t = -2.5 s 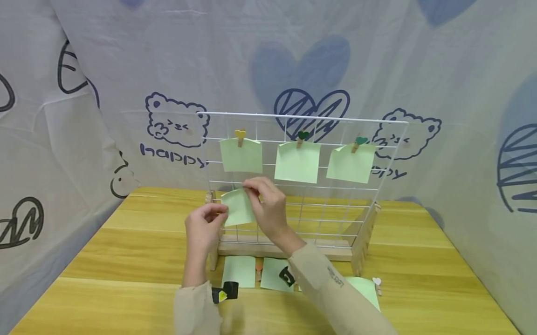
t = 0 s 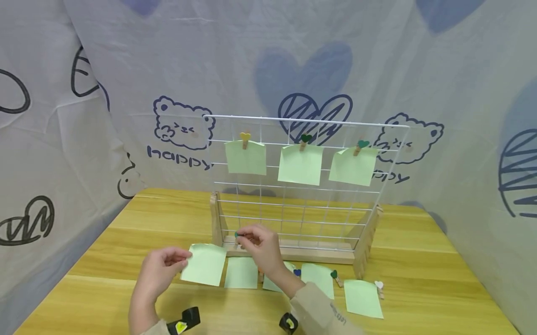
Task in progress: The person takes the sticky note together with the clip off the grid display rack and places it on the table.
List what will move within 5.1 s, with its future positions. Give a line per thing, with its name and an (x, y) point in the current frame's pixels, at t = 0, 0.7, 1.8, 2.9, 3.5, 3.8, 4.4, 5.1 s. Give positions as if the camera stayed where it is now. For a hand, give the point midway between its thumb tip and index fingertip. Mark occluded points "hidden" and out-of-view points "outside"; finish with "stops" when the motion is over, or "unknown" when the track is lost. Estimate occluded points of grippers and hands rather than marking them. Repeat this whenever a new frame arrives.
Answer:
light green sticky note: (204, 265) (196, 276) (192, 286) stops
teal heart clothespin: (237, 239) (230, 258) (220, 281) (217, 292) stops
left hand: (192, 254) (188, 264) (184, 275) (181, 277) (194, 251) (196, 238) (208, 218) (218, 200)
right hand: (237, 233) (231, 250) (221, 272) (219, 281) (229, 265) (238, 253) (248, 237) (247, 220)

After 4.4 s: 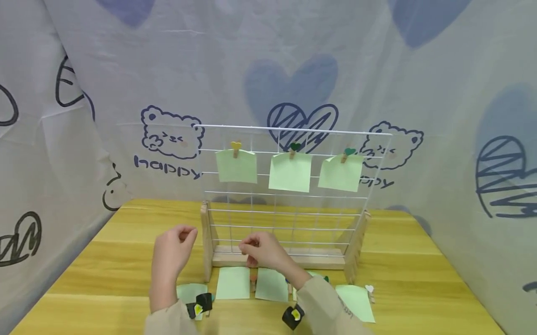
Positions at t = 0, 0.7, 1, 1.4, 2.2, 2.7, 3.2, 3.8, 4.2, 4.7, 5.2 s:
left hand: (198, 227) (209, 209) (215, 202) (215, 190) (216, 169) (219, 166) (220, 165) (222, 166) stops
right hand: (240, 245) (239, 228) (238, 215) (240, 195) (242, 152) (237, 147) (235, 146) (235, 146) (234, 146) (234, 146) (238, 142)

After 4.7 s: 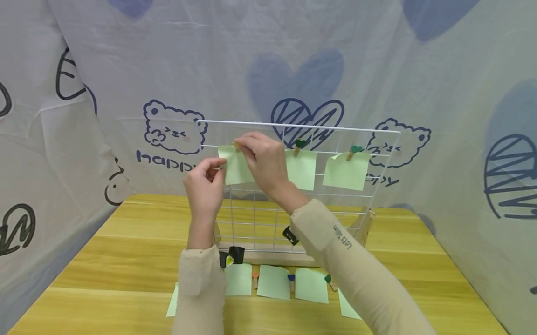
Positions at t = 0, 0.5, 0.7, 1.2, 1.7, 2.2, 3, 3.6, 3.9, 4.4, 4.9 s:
light green sticky note: (237, 166) (240, 167) (240, 168) (238, 170) (234, 178) (232, 190) (231, 208) (235, 226) (233, 237) (231, 252) (233, 272)
yellow heart clothespin: (237, 146) (241, 143) (243, 143) (252, 140) (256, 154) (258, 170) (264, 192) (268, 209) (268, 217) (269, 232) (269, 254)
left hand: (225, 164) (225, 167) (224, 168) (221, 171) (217, 178) (214, 190) (214, 205) (216, 219) (215, 229) (215, 240) (219, 256)
right hand: (238, 143) (242, 139) (244, 139) (253, 139) (257, 154) (259, 169) (265, 189) (268, 206) (268, 215) (269, 227) (269, 248)

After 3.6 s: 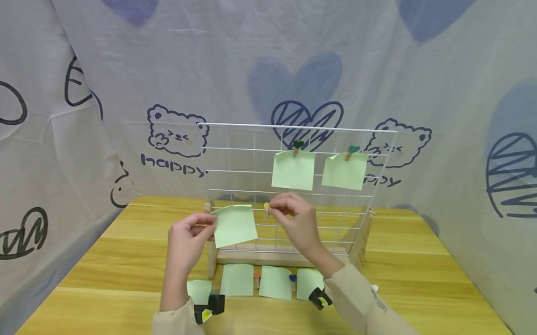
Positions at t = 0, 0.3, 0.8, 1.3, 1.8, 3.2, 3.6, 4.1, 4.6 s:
light green sticky note: (235, 226) (235, 237) (233, 253) (234, 275) (232, 295) (237, 321) (241, 328) (250, 322) (250, 322)
yellow heart clothespin: (267, 209) (268, 217) (269, 232) (269, 255) (268, 275) (266, 313) stops
left hand: (217, 220) (216, 229) (217, 240) (220, 256) (217, 276) (223, 297) (225, 301) (230, 290) (240, 271)
right hand: (267, 206) (268, 215) (269, 227) (269, 248) (266, 265) (264, 301) (264, 302) (265, 298) (266, 281)

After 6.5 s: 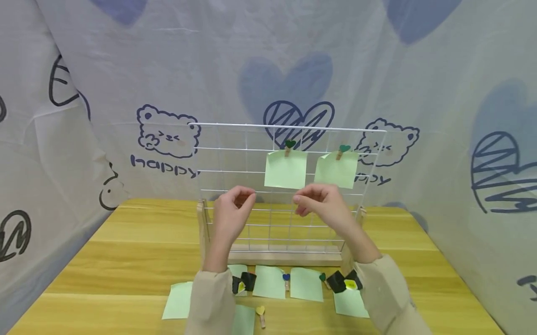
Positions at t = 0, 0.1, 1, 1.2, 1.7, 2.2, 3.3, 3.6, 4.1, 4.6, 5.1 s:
dark green heart clothespin: (289, 146) (289, 146) (289, 146) (289, 146) (290, 145) (289, 147) (289, 150) (289, 150) (290, 145) (292, 150) (299, 154)
left hand: (255, 193) (256, 190) (266, 176) (267, 174) (268, 173) (269, 175) (270, 175) (269, 175) (268, 175) (265, 177) (265, 180)
right hand: (291, 197) (291, 193) (293, 147) (292, 144) (286, 143) (284, 145) (284, 137) (284, 137) (287, 129) (290, 145) (295, 153)

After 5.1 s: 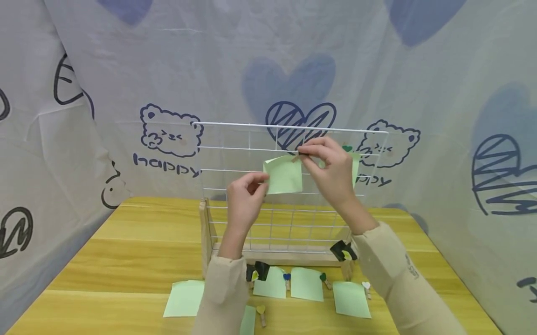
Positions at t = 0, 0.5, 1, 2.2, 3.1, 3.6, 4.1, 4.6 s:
light green sticky note: (284, 175) (283, 183) (283, 191) (283, 215) (281, 231) (281, 244) (283, 259) (281, 272)
dark green heart clothespin: (300, 154) (307, 164) (311, 177) (318, 209) (321, 235) (326, 246) (322, 263) (316, 278)
left hand: (267, 180) (265, 186) (265, 191) (265, 214) (264, 228) (265, 237) (267, 247) (267, 258)
right hand: (297, 154) (303, 164) (306, 176) (312, 207) (315, 231) (319, 241) (316, 256) (312, 270)

